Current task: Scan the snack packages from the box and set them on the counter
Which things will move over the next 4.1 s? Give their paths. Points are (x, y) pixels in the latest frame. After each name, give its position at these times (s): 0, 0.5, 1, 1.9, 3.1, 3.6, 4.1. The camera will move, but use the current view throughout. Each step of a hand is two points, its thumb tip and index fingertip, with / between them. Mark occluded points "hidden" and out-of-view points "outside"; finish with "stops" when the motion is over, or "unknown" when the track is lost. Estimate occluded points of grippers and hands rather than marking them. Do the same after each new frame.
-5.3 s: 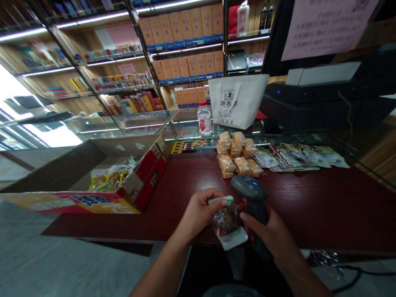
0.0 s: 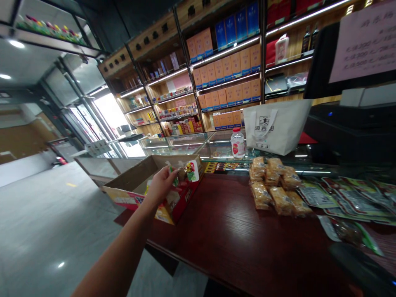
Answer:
small clear snack packet with green and white ends: (184, 172) (296, 275) (304, 285) (299, 266) (322, 287) (301, 233) (305, 230)
black handheld barcode scanner: hidden hidden hidden (363, 286) outside outside outside
left hand: (181, 171)/(179, 173) (275, 257)/(274, 258) (284, 280)/(289, 268) (288, 265)/(285, 261) outside/(316, 281) (294, 242)/(289, 245) (295, 236)/(291, 247)

